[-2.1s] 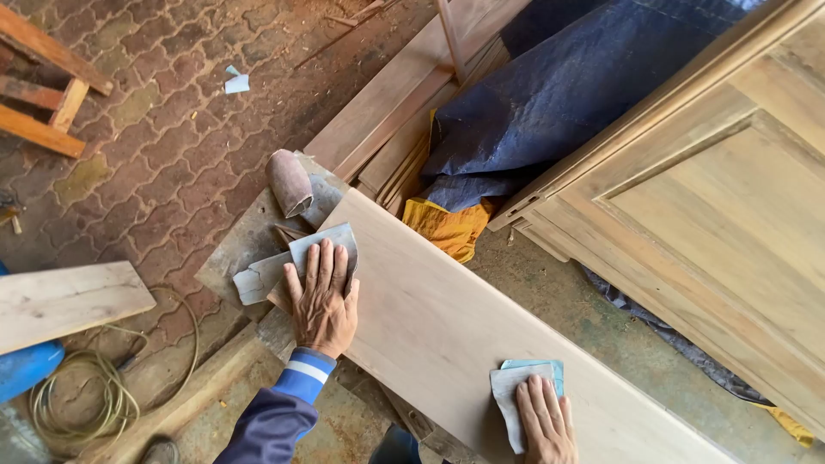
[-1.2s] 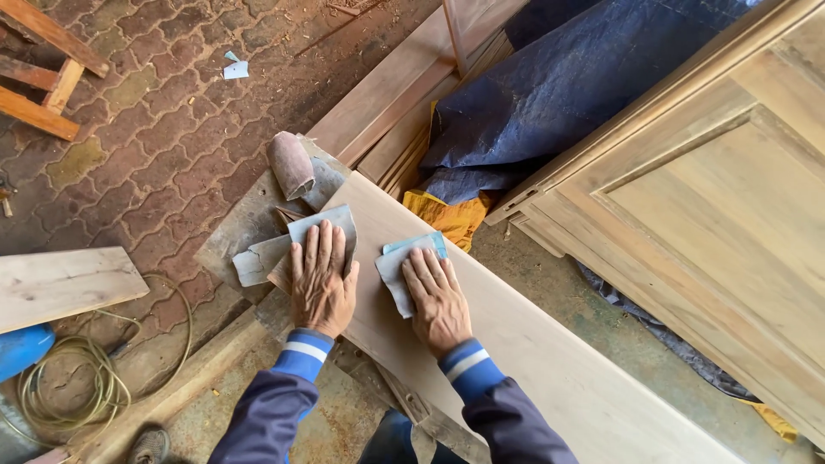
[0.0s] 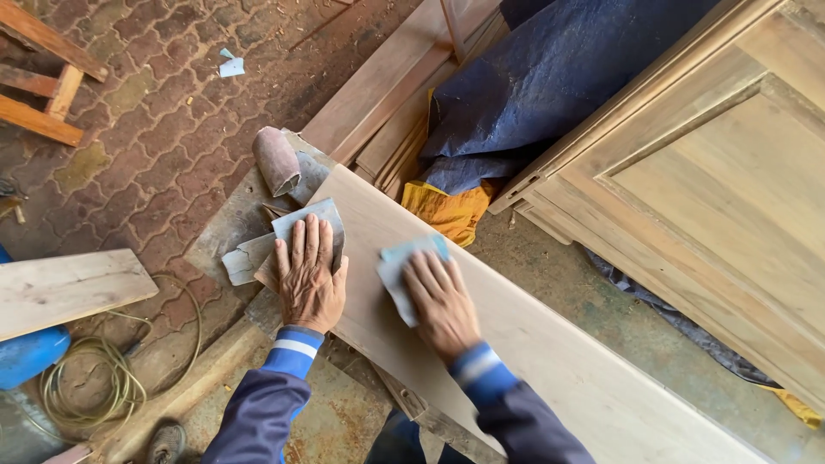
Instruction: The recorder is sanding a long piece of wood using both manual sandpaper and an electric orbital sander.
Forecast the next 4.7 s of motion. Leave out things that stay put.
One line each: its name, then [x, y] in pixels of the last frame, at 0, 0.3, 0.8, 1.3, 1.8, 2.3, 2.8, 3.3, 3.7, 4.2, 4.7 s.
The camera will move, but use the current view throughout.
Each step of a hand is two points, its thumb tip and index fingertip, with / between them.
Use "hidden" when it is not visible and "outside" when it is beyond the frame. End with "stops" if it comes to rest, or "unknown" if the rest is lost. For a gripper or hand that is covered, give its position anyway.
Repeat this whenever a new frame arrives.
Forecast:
folded blue and grey sandpaper: [414, 273] [504, 347] [415, 255] [409, 257] [556, 353] [504, 369] [468, 343] [431, 307] [420, 272] [428, 281] [420, 310]
right hand: [420, 307]/[407, 262] [503, 376]/[499, 334] [426, 289]/[413, 244] [413, 296]/[410, 249] [543, 392]/[551, 344] [497, 388]/[495, 349] [481, 374]/[463, 334] [437, 340]/[425, 295] [429, 312]/[417, 263] [428, 314]/[423, 269] [424, 339]/[414, 297]

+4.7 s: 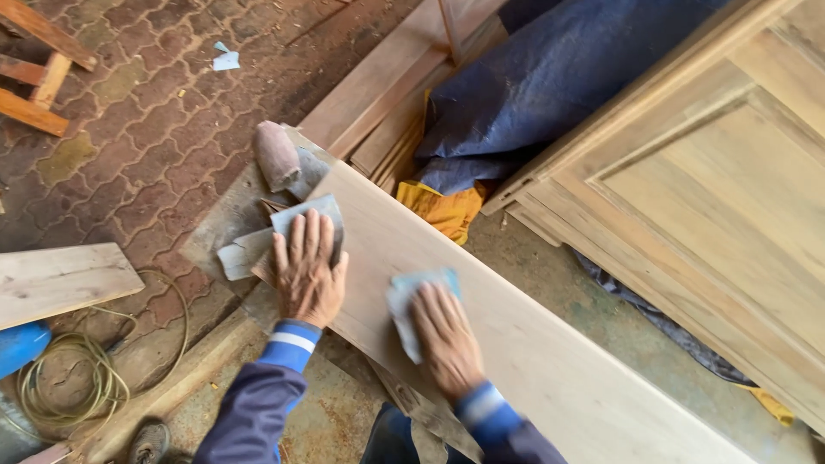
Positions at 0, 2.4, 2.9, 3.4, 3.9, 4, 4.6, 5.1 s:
grey sandpaper sheet: [308, 224] [524, 389] [495, 387] outside [487, 359] stops
folded blue and grey sandpaper: [423, 308] outside outside outside [580, 445] outside outside [624, 447]
left hand: [345, 253]/[324, 213] [551, 412]/[541, 385] [513, 423]/[515, 394] outside [516, 382]/[500, 346] [517, 382]/[501, 346] stops
right hand: [427, 337]/[417, 295] outside outside outside outside/[583, 437] outside outside outside/[627, 438]

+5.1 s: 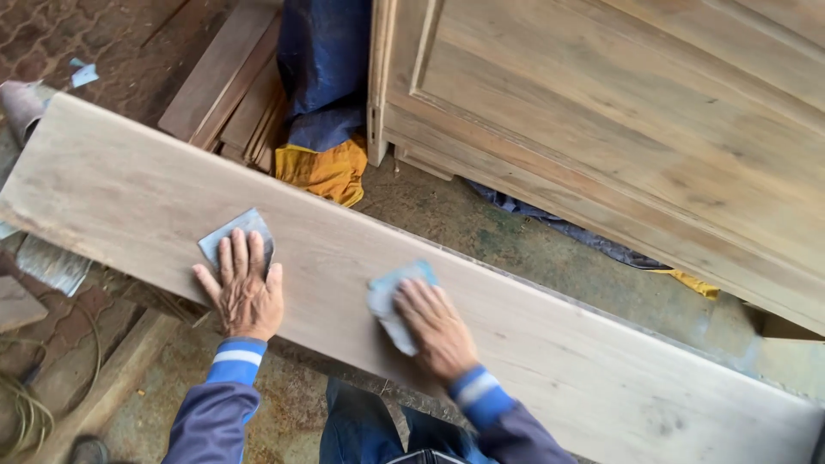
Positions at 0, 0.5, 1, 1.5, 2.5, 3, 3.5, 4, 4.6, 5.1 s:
grey sandpaper sheet: [237, 242] [238, 242] [236, 243] [89, 203] [66, 183] [65, 178] [15, 168] [15, 168] outside [13, 162]
folded blue and grey sandpaper: [402, 300] [466, 295] [543, 314] [486, 310] [170, 196] [199, 217] [227, 241] [170, 246] [144, 242] [168, 223]
left hand: [278, 267]/[253, 234] [276, 267]/[251, 232] [281, 266]/[255, 233] [143, 218]/[112, 186] [110, 210]/[83, 173] [110, 206]/[83, 169] [59, 186]/[31, 157] [53, 183]/[31, 156] outside/[4, 156] [41, 179]/[31, 156]
right hand: [414, 327]/[397, 289] [466, 333]/[461, 285] [531, 350]/[536, 309] [477, 334]/[479, 301] [185, 232]/[163, 191] [214, 242]/[189, 204] [244, 266]/[215, 231] [187, 266]/[155, 233] [161, 260]/[134, 231] [187, 241]/[160, 211]

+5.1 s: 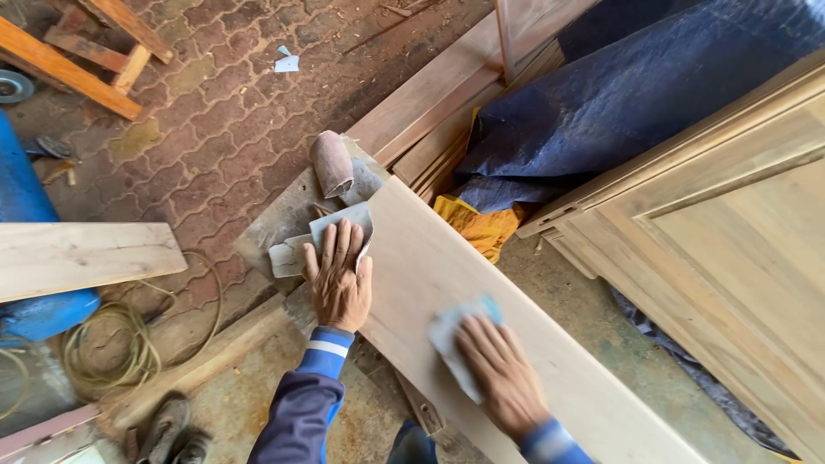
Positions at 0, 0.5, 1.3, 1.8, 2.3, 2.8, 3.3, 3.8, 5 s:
grey sandpaper sheet: [342, 231] [343, 230] [343, 227] [344, 222] [622, 419] [403, 263] [377, 262] [368, 256] [585, 408]
folded blue and grey sandpaper: [464, 340] [413, 252] [453, 262] [443, 245] outside [540, 330] [420, 216] [456, 247] outside
left hand: [361, 255]/[353, 225] [371, 256]/[355, 222] [371, 255]/[357, 220] [377, 256]/[363, 219] [614, 462]/[648, 417] [425, 299]/[424, 260] [410, 294]/[402, 258] [401, 289]/[385, 255] [568, 450]/[590, 418]
right hand: [477, 366]/[462, 328] [423, 282]/[406, 243] [465, 282]/[451, 249] [444, 291]/[446, 244] outside [539, 363]/[541, 314] [424, 244]/[412, 207] [453, 284]/[448, 239] outside

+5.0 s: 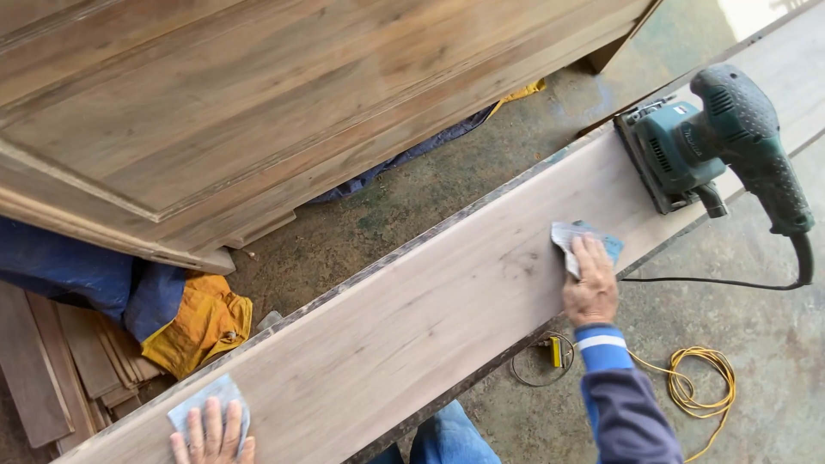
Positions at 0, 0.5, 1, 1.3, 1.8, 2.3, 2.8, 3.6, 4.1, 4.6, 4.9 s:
grey sandpaper sheet: [211, 410] [236, 384] [261, 359] [376, 314] [375, 278] [336, 291] [284, 367] [279, 373] [279, 370] [272, 368] [272, 370]
folded blue and grey sandpaper: [584, 247] [598, 271] [530, 286] [550, 204] [600, 171] [594, 169] [486, 224] [374, 287] [486, 219] [499, 211] [476, 221]
right hand: [565, 259]/[569, 238] [574, 287]/[569, 275] [537, 302]/[524, 275] [537, 225]/[546, 191] [602, 200]/[591, 164] [591, 195]/[592, 170] [509, 238]/[478, 220] [404, 285]/[358, 278] [496, 229]/[462, 209] [515, 217]/[482, 196] [495, 243]/[459, 216]

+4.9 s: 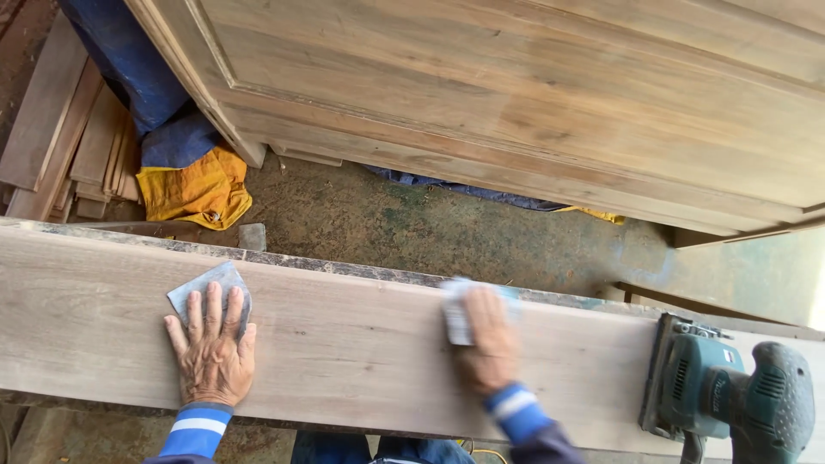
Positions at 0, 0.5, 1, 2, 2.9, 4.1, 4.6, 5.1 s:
grey sandpaper sheet: [211, 298] [423, 281] [119, 316] outside outside outside [363, 301] outside
folded blue and grey sandpaper: [477, 309] [585, 312] [398, 291] [107, 271] [196, 293] [132, 327] [266, 333] [358, 337]
left hand: [255, 328]/[236, 289] [444, 315]/[444, 283] [175, 318]/[142, 293] [38, 323]/outside [36, 321]/outside [33, 316]/outside [356, 313]/[343, 299] outside
right hand: [478, 340]/[467, 294] [580, 344]/[581, 307] [414, 337]/[398, 305] [132, 291]/[83, 275] [221, 304]/[172, 292] [148, 341]/[103, 329] unknown

